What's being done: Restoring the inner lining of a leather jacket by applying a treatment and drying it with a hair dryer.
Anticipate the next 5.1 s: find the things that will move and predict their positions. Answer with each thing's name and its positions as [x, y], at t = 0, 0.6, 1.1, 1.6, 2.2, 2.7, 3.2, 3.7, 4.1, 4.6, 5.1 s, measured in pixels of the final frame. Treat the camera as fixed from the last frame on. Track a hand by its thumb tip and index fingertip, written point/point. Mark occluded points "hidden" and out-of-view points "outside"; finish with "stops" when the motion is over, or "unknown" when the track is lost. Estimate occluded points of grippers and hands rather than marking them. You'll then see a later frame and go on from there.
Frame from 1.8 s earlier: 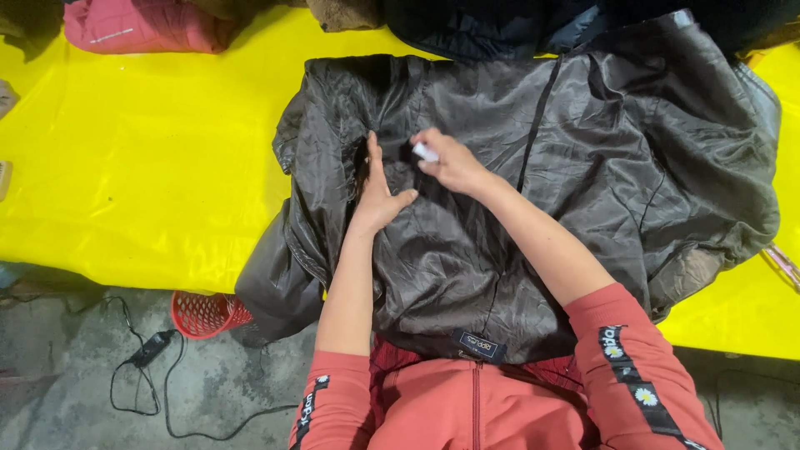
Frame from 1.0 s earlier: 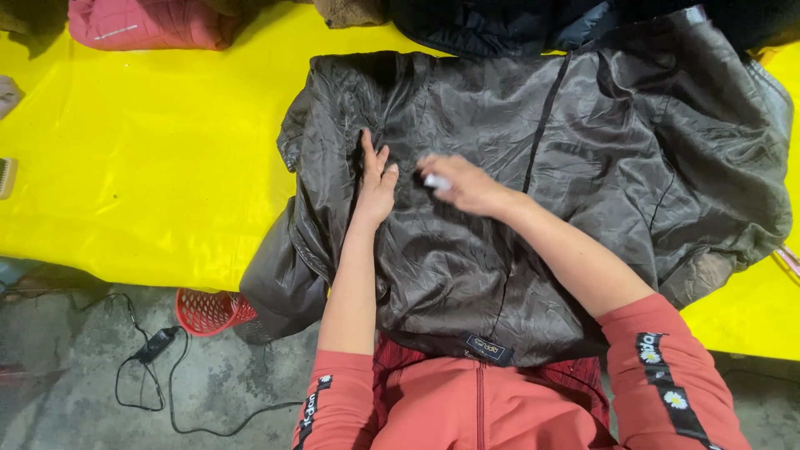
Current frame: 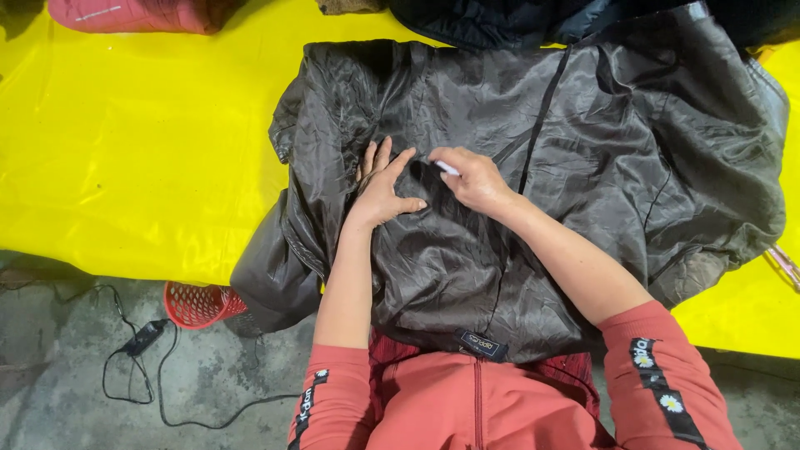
small spray bottle with white top: [448, 167] [479, 138] [475, 136] [492, 122] [501, 134] [529, 150] [505, 183] [520, 152] [522, 150] [512, 166] [501, 179]
left hand: [424, 206]/[412, 150] [457, 232]/[464, 199] [434, 208]/[406, 146] [432, 213]/[404, 145] [432, 214]/[404, 145] [431, 214]/[404, 145] [431, 217]/[404, 146] [489, 250]/[494, 213] [483, 207]/[474, 155] [476, 252]/[465, 195] [476, 254]/[462, 194]
right hand: [441, 174]/[429, 154] [469, 146]/[469, 123] [462, 150]/[462, 121] [477, 132]/[482, 107] [488, 149]/[487, 120] [517, 163]/[515, 136] [497, 192]/[484, 171] [511, 161]/[507, 141] [512, 160]/[509, 138] [503, 175]/[494, 151] [492, 185]/[479, 163]

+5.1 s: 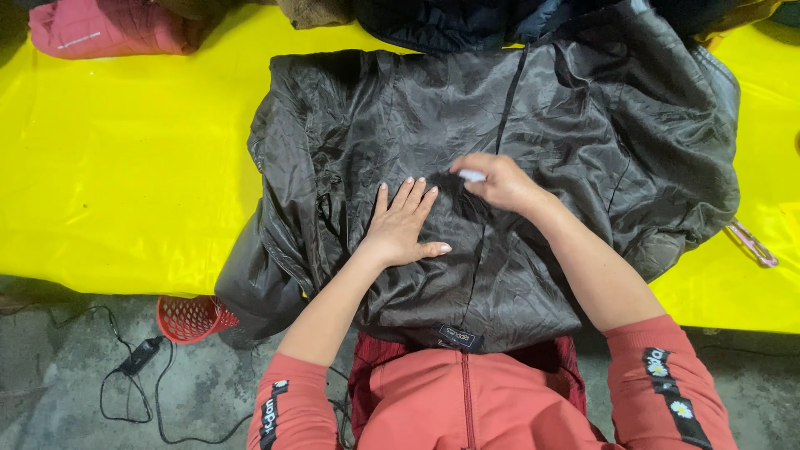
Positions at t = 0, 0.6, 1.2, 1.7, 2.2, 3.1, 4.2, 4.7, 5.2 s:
small spray bottle with white top: [472, 175] [514, 125] [500, 132] [439, 132] [457, 123] [496, 117] [676, 100] [761, 156] [766, 173]
left hand: [451, 249]/[436, 192] [492, 194]/[472, 146] [413, 186]/[387, 129] [409, 192]/[380, 133] [414, 191]/[396, 140] [403, 221]/[388, 152] [476, 244]/[487, 213] [463, 230]/[473, 186] [434, 251]/[426, 201]
right hand: [465, 182]/[450, 161] [503, 128]/[509, 109] [491, 140]/[492, 116] [432, 139]/[424, 118] [448, 131]/[443, 108] [486, 123]/[489, 102] [650, 112]/[673, 83] [758, 156]/[777, 135] [470, 240]/[460, 216]

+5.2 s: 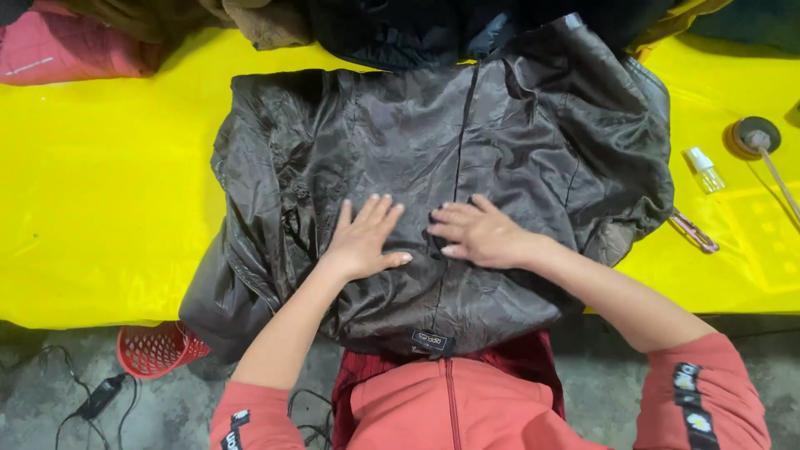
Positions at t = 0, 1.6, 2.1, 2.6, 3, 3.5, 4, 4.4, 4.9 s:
black and gold hair dryer: hidden outside [777, 89] [719, 81] [572, 97] [506, 94] [484, 96] [568, 105] [595, 88]
left hand: [411, 260]/[401, 210] [391, 243]/[355, 194] [389, 247]/[355, 198] [427, 246]/[407, 198] [445, 229]/[440, 181] [438, 255]/[434, 212] [434, 253]/[423, 205] [427, 254]/[412, 201] [419, 291]/[420, 247]

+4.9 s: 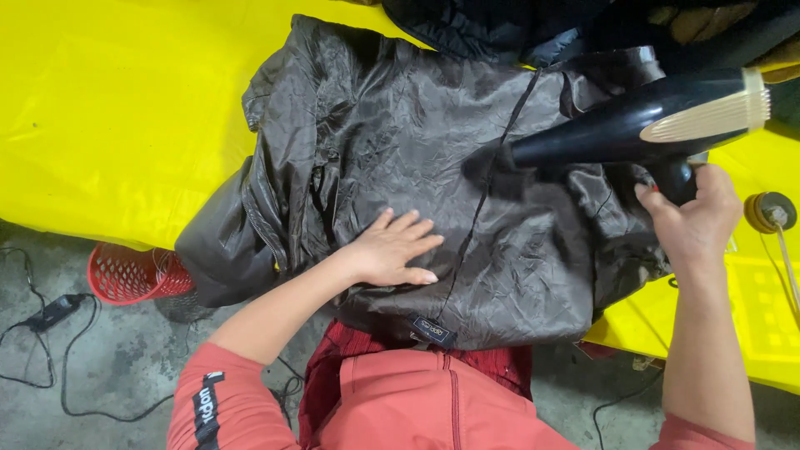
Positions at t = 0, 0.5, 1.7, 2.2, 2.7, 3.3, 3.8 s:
dark leather jacket with satin lining: [452, 194] [452, 194] [452, 194] [452, 194] [452, 194] [468, 189] [470, 185]
black and gold hair dryer: [656, 122] [611, 108] hidden outside outside hidden hidden
left hand: [435, 277]/[441, 235] [420, 258]/[417, 213] [422, 250]/[411, 205] [420, 250]/[409, 205] [424, 248]/[412, 201] [409, 236]/[405, 202] [361, 348]/[336, 312]
right hand: [640, 181]/[678, 178] [603, 164]/[634, 164] unknown

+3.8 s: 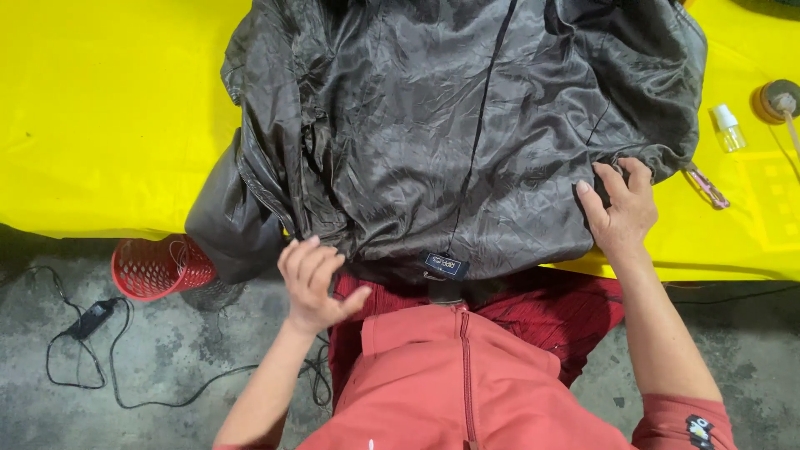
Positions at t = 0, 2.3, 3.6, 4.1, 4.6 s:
dark leather jacket with satin lining: [456, 127] [407, 133] [405, 145] stops
left hand: [368, 289]/[339, 260] [378, 148]/[381, 147] [393, 116]/[389, 98] [376, 97]/[356, 61] [410, 89]/[409, 53]
right hand: [582, 184]/[596, 170] [569, 138]/[582, 116] [569, 137]/[578, 98] unknown

